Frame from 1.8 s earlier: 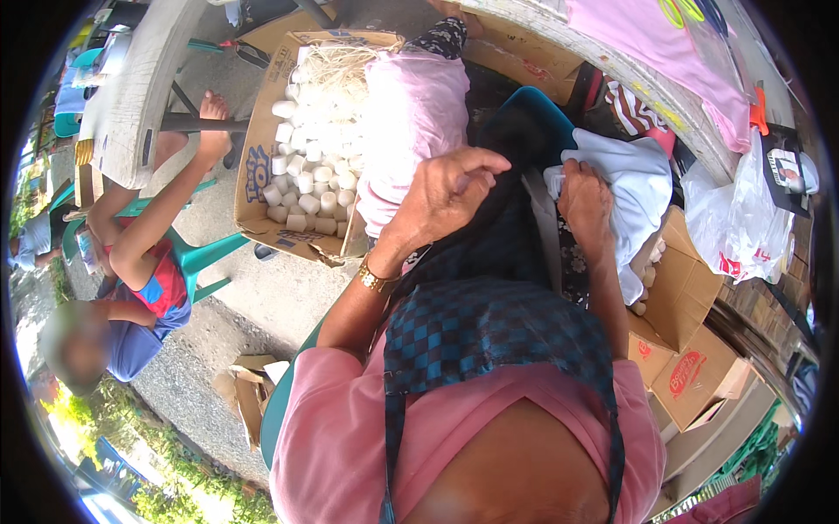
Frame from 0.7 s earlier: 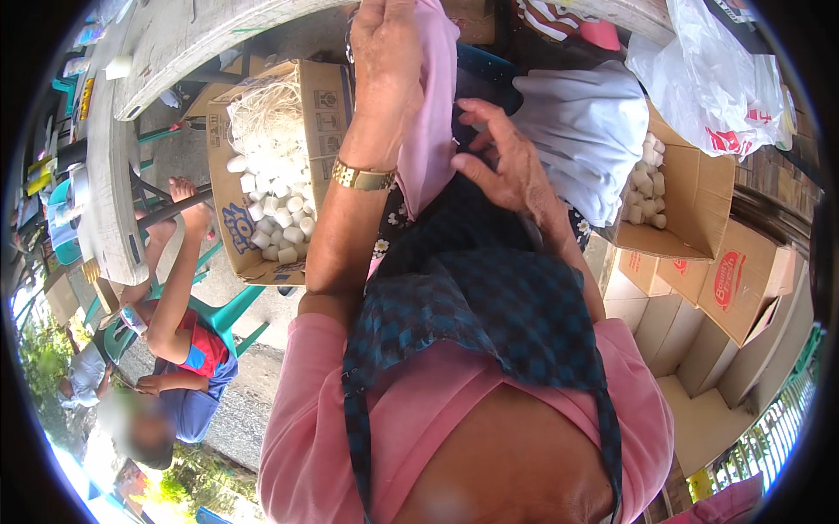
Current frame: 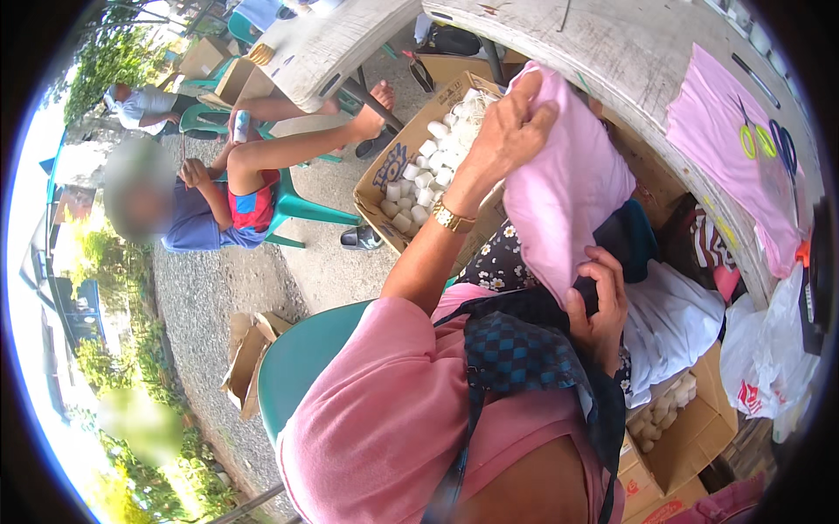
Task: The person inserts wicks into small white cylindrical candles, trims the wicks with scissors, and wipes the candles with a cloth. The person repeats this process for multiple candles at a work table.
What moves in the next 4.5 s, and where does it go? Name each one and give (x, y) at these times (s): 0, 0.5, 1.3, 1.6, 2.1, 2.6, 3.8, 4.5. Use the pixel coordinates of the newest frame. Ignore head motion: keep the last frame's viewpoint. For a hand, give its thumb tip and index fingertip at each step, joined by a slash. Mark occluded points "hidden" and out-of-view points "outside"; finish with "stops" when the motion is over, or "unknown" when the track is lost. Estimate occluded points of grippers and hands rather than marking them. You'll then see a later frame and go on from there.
pink cloth: (566, 177) (528, 206) stops
pale blue-white cloth: (666, 321) (666, 321) (666, 321) (666, 321) (666, 321) (666, 321) (666, 313) (651, 282)
left hand: (540, 111)/(527, 96) (617, 246)/(629, 236) (443, 66)/(383, 27) (186, 111)/(134, 142) (386, 171)/(382, 166) (559, 166)/(557, 156) (619, 291)/(614, 286) (637, 243)/(645, 240)
right hand: (584, 286)/(592, 268) (698, 386)/(693, 389) (669, 266)/(673, 260) (466, 80)/(478, 71) (549, 137)/(559, 126) (663, 230)/(670, 224) (666, 363)/(672, 363) (685, 362)/(696, 358)

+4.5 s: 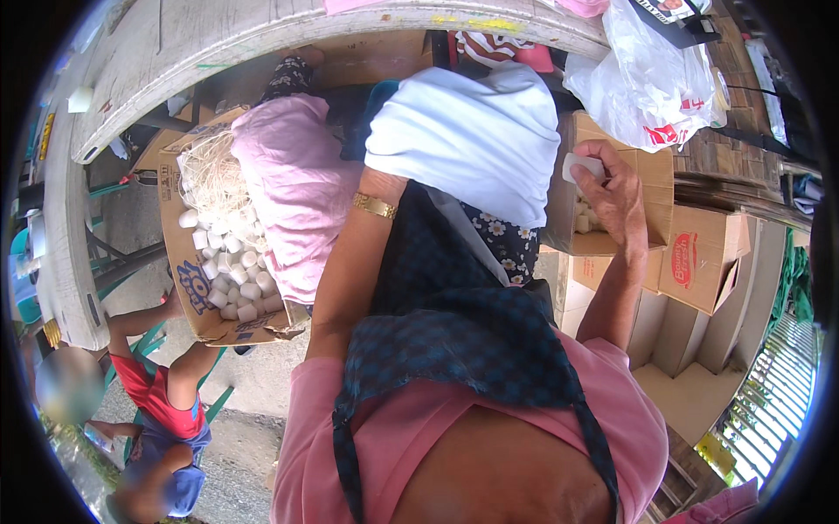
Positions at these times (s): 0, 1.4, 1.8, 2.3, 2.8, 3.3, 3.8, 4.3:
pale blue-white cloth: (469, 138) (530, 116) (476, 161) (468, 149) outside (507, 157) (452, 153) (423, 171)
small white candle: (582, 169) (442, 131) (497, 133) (638, 26) hidden (665, 48) (595, 113) (435, 111)
left hand: (422, 116)/(430, 103) (427, 69)/(418, 65) (473, 145)/(466, 126) (468, 104)/(472, 98) (577, 158)/(574, 115) (291, 90)/(410, 78) (454, 110)/(478, 104) (464, 112)/(457, 70)
right hand: (576, 168)/(583, 153) (456, 158)/(460, 97) (486, 125)/(450, 63) (464, 113)/(456, 98) unknown

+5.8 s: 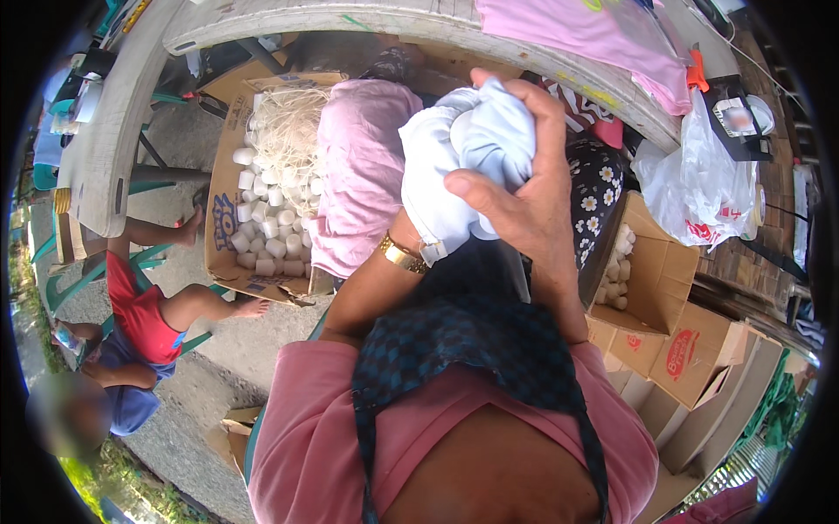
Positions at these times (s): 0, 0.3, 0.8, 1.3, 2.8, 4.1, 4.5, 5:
pale blue-white cloth: (459, 157) (448, 170) (462, 185) (420, 161) (410, 144) (440, 139) (464, 123) (465, 134)
small white candle: (464, 134) (468, 143) (473, 157) outside hidden hidden hidden hidden
left hand: (502, 131)/(501, 112) (488, 148)/(486, 121) (491, 142)/(497, 137) (463, 126)/(464, 137) (384, 170)/(376, 176) (447, 98)/(449, 85) (501, 111)/(483, 69) (466, 96)/(476, 68)
right hand: (475, 150)/(507, 88) (447, 177)/(457, 122) (522, 123)/(555, 78) outside (592, 231)/(594, 226) (484, 211)/(488, 152) (498, 150)/(524, 105) (538, 108)/(549, 91)

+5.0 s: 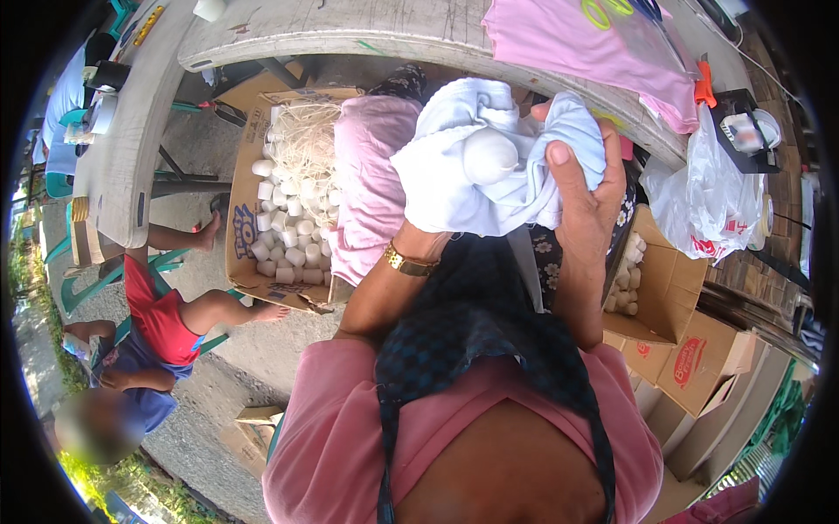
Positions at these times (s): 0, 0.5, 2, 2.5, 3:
pale blue-white cloth: (478, 164) (470, 161) (474, 174) (501, 193) (487, 275)
small white candle: (489, 156) (494, 163) hidden (540, 180) (535, 322)
left hand: (480, 125)/(489, 96) (501, 139)/(505, 121) (504, 138)/(512, 120) (531, 155)/(543, 130) (529, 301)/(535, 297)
right hand: (548, 141)/(559, 122) (500, 106)/(537, 102) (517, 195)/(541, 158) (542, 234)/(555, 208) (525, 342)/(547, 306)

